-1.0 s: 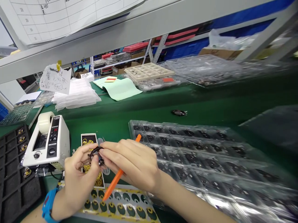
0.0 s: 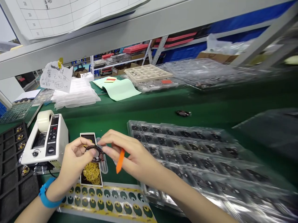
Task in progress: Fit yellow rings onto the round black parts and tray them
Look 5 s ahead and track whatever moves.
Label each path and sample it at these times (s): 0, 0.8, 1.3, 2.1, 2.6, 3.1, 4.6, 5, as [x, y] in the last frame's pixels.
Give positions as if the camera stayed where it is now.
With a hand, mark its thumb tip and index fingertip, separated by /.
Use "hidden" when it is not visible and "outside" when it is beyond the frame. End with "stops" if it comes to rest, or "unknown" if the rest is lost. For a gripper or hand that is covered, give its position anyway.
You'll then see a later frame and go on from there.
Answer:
orange plastic stick: [121, 159] [124, 177] [121, 151] hidden hidden [126, 141] [121, 150] [121, 152]
round black part: [94, 153] [91, 157] [93, 147] [112, 142] [108, 144] [104, 145] [102, 157] [102, 159]
left hand: [97, 149]/[92, 148] [96, 158]/[92, 155] [101, 147]/[97, 149] [47, 175]/[60, 176] [36, 174]/[51, 178] [50, 162]/[52, 170] [95, 156]/[89, 174] [96, 157]/[92, 174]
right hand: [105, 145]/[101, 149] [103, 156]/[105, 167] [99, 144]/[115, 160] [115, 147]/[114, 144] unknown

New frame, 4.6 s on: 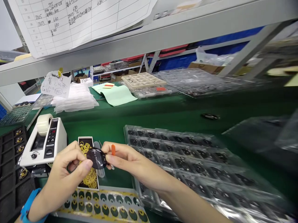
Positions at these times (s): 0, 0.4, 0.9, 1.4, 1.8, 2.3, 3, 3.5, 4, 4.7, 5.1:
orange plastic stick: [113, 151] [114, 153] [112, 152] [113, 150] [111, 159] [107, 135] [141, 129] [126, 147] [111, 171] [109, 170] [147, 164]
round black part: [97, 158] [97, 160] [96, 159] [96, 157] [93, 170] [101, 139] [101, 124] stops
round black part: [22, 173] [22, 173] [22, 173] [22, 173] [22, 173] [21, 176] outside [84, 138] [78, 139] [84, 142] [82, 144]
left hand: [91, 157]/[85, 174] [92, 159]/[88, 174] [89, 156]/[86, 171] [74, 146]/[73, 155] [107, 175]/[107, 161] [16, 180]/[18, 176] outside [78, 134]/[83, 126] [72, 136]/[76, 128] [83, 142]/[83, 131] [87, 144]/[82, 135]
right hand: [104, 154]/[109, 164] [104, 156]/[108, 165] [102, 155]/[108, 165] [103, 153]/[106, 163] [99, 164]/[105, 172] [102, 135]/[104, 139] [126, 126]/[116, 137] [106, 141]/[101, 148] [99, 165]/[86, 166] [100, 160]/[89, 155] [115, 146]/[107, 147]

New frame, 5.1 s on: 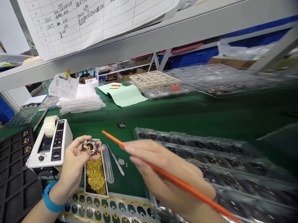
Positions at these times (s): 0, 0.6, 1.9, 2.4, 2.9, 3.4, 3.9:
orange plastic stick: [170, 177] [163, 167] [118, 148] [162, 126] [203, 183] [175, 160] [127, 145]
round black part: [89, 147] [89, 154] [82, 139] [79, 139] [87, 144] [102, 151] [104, 151]
left hand: [96, 148]/[90, 138] [97, 151]/[92, 150] [90, 143]/[83, 133] [85, 142]/[79, 131] [89, 145]/[87, 137] [102, 154]/[102, 141] [104, 157]/[105, 142]
right hand: [129, 153]/[120, 154] [134, 150]/[119, 153] [103, 153]/[110, 159] [141, 129]/[138, 133] [203, 184]/[196, 185] [160, 155]/[147, 160] [106, 151]/[108, 157]

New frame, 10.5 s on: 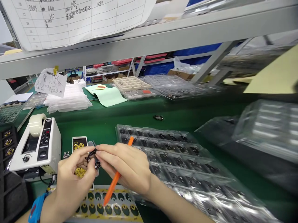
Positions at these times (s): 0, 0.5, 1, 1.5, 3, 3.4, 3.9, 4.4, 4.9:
orange plastic stick: [118, 172] [117, 172] [127, 153] [109, 168] [109, 153] [126, 142] [123, 144] [105, 149] [108, 151]
round black part: [94, 158] [93, 157] [86, 151] [83, 150] [89, 146] [100, 136] [98, 139] [89, 157] [91, 157]
left hand: [92, 159]/[95, 149] [92, 160]/[95, 149] [91, 147]/[87, 146] [92, 152]/[87, 147] [87, 151]/[91, 144] [49, 182]/[55, 180] [37, 176]/[36, 186] [80, 165]/[73, 182] [88, 158]/[85, 170]
right hand: [101, 157]/[96, 156] [100, 157]/[94, 155] [105, 140]/[102, 142] [95, 151]/[94, 158] [91, 143]/[100, 154] [104, 138]/[109, 147] [104, 144]/[106, 150] [95, 155]/[99, 159] [96, 155]/[102, 163]

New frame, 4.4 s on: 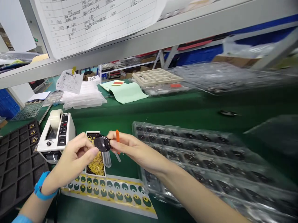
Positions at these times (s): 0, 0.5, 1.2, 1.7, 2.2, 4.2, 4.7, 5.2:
orange plastic stick: [117, 137] [120, 138] [116, 137] [121, 136] [116, 143] hidden hidden [163, 153]
round black part: [102, 144] [104, 143] [101, 141] [104, 140] [99, 152] [123, 121] stops
round black part: hidden hidden hidden hidden hidden [36, 148] [72, 141] [103, 135]
left hand: [95, 148]/[89, 160] [102, 144]/[99, 154] [101, 142]/[96, 151] [90, 136]/[89, 137] [113, 158]/[113, 145] [35, 144]/[34, 143] [71, 139]/[66, 139] [99, 135]/[103, 124]
right hand: [107, 140]/[112, 147] [109, 140]/[115, 149] [106, 139]/[111, 148] [109, 139]/[115, 147] [106, 148]/[106, 154] unknown

